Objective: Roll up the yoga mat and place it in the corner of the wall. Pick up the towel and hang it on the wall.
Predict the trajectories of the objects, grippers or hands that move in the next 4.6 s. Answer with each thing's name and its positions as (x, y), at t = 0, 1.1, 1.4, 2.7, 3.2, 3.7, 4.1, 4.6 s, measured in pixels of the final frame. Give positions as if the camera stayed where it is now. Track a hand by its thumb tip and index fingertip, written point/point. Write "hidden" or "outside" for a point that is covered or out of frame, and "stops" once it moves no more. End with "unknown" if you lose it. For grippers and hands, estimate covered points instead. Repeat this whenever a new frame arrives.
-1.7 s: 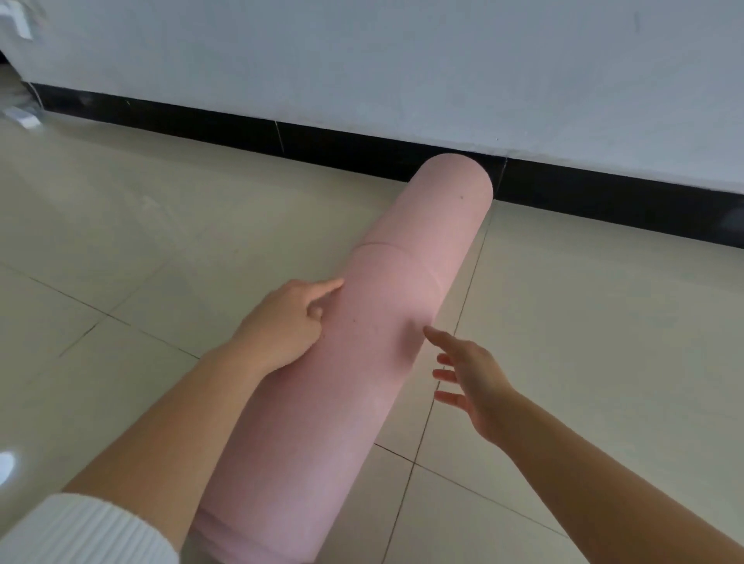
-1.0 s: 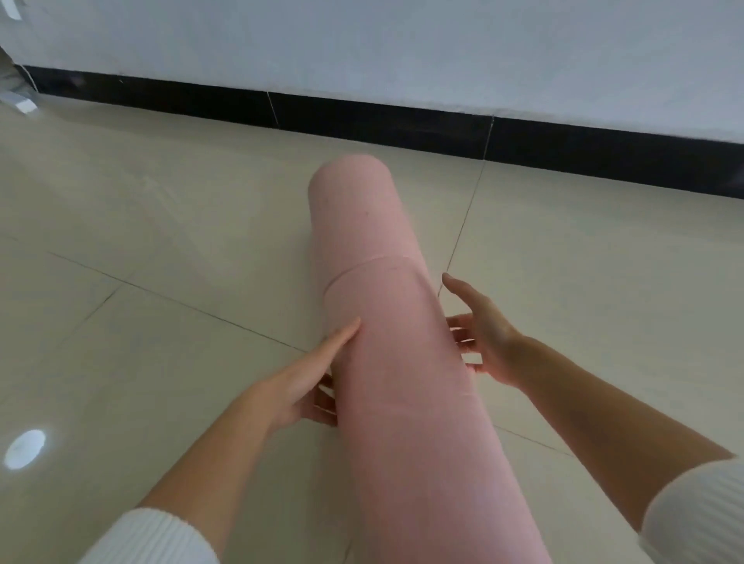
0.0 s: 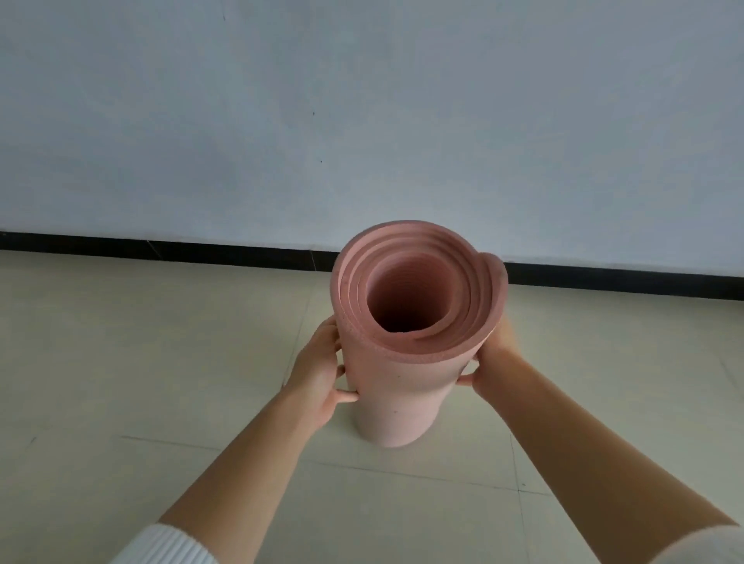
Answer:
pink rolled yoga mat: (409, 337) (503, 196) (743, 138) outside outside outside outside outside
left hand: (344, 326)/(356, 311) (445, 249)/(421, 229) (634, 206)/(604, 184) outside outside outside outside outside
right hand: (465, 301)/(444, 308) (517, 264)/(536, 275) (722, 228)/(739, 241) outside outside outside outside outside

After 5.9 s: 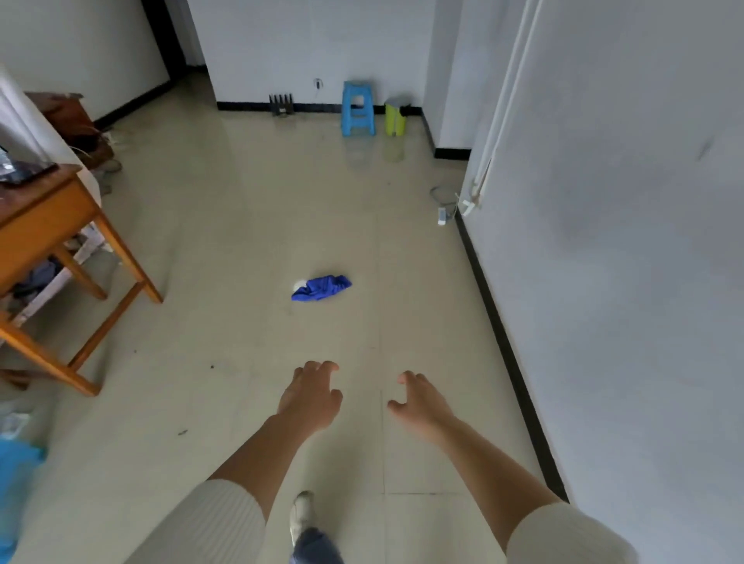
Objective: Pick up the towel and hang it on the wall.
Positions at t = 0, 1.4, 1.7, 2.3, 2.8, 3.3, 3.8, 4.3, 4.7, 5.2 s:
blue towel: (321, 288) (321, 288) (321, 288) (322, 268) (320, 170) (337, 107) (342, 116) (284, 262) (343, 510) outside
left hand: (334, 382)/(337, 358) (291, 233)/(294, 234) (301, 263)/(304, 263) (311, 259)/(311, 259) (308, 157)/(309, 158) (342, 89)/(343, 91) (358, 58)/(363, 53) (301, 193)/(310, 198) (497, 524)/outside unknown
right hand: (391, 399)/(401, 381) (306, 236)/(313, 237) (317, 266)/(323, 267) (330, 262)/(329, 263) (329, 155)/(328, 157) (350, 62)/(352, 74) (371, 42)/(375, 61) (316, 195)/(314, 197) outside unknown

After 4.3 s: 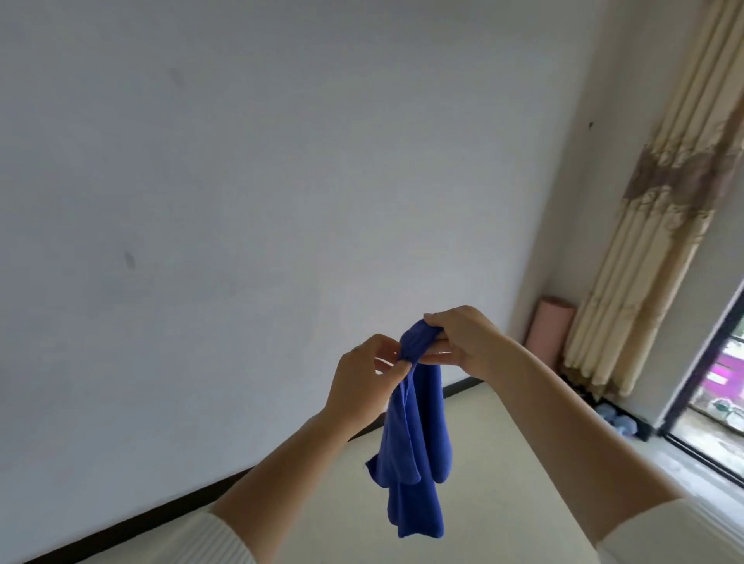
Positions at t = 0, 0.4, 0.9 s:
blue towel: (413, 433) (482, 357) (504, 300)
left hand: (407, 360)/(406, 356) (481, 282)/(487, 290) (515, 233)/(521, 238)
right hand: (429, 324)/(417, 339) (501, 290)/(503, 303) (538, 280)/(538, 281)

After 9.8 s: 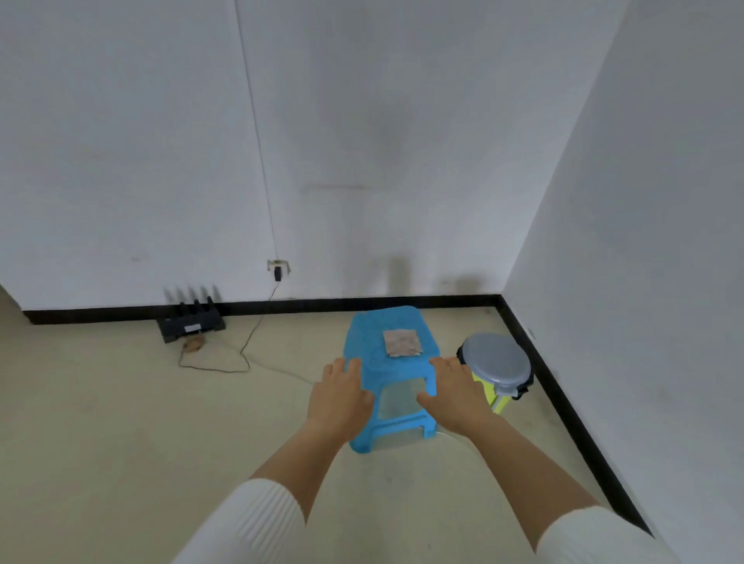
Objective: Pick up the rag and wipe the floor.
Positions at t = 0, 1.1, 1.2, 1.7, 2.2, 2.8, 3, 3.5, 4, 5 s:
small gray rag: (402, 342) (402, 347) (401, 348) (395, 329) (333, 391) hidden hidden hidden hidden hidden
left hand: (366, 387)/(358, 362) (388, 371)/(369, 346) (388, 374)/(370, 349) (369, 346)/(359, 335) (317, 446)/(279, 446) unknown
right hand: (420, 388)/(430, 358) (406, 337)/(413, 328) (406, 339)/(410, 336) (402, 326)/(405, 320) (331, 380)/(333, 380) unknown

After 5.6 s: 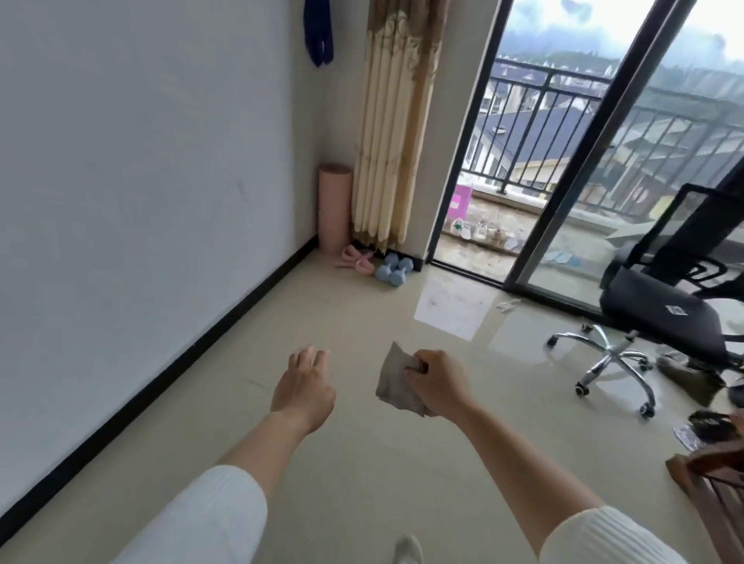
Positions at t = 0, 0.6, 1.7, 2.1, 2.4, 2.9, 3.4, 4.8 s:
small gray rag: (401, 380) (357, 284) (319, 335) (301, 341) (300, 343) (280, 329) (277, 334) (260, 352)
left hand: (322, 380)/(325, 347) (316, 316)/(299, 309) (312, 368)/(298, 367) (291, 370)/(277, 369) (282, 373)/(266, 375) (277, 369)/(259, 378) stops
right hand: (419, 372)/(421, 382) (369, 281)/(375, 282) (320, 333)/(322, 335) (308, 338)/(307, 337) (298, 345)/(291, 338) (276, 334)/(271, 327) (275, 340)/(268, 334) (263, 357)/(253, 353)

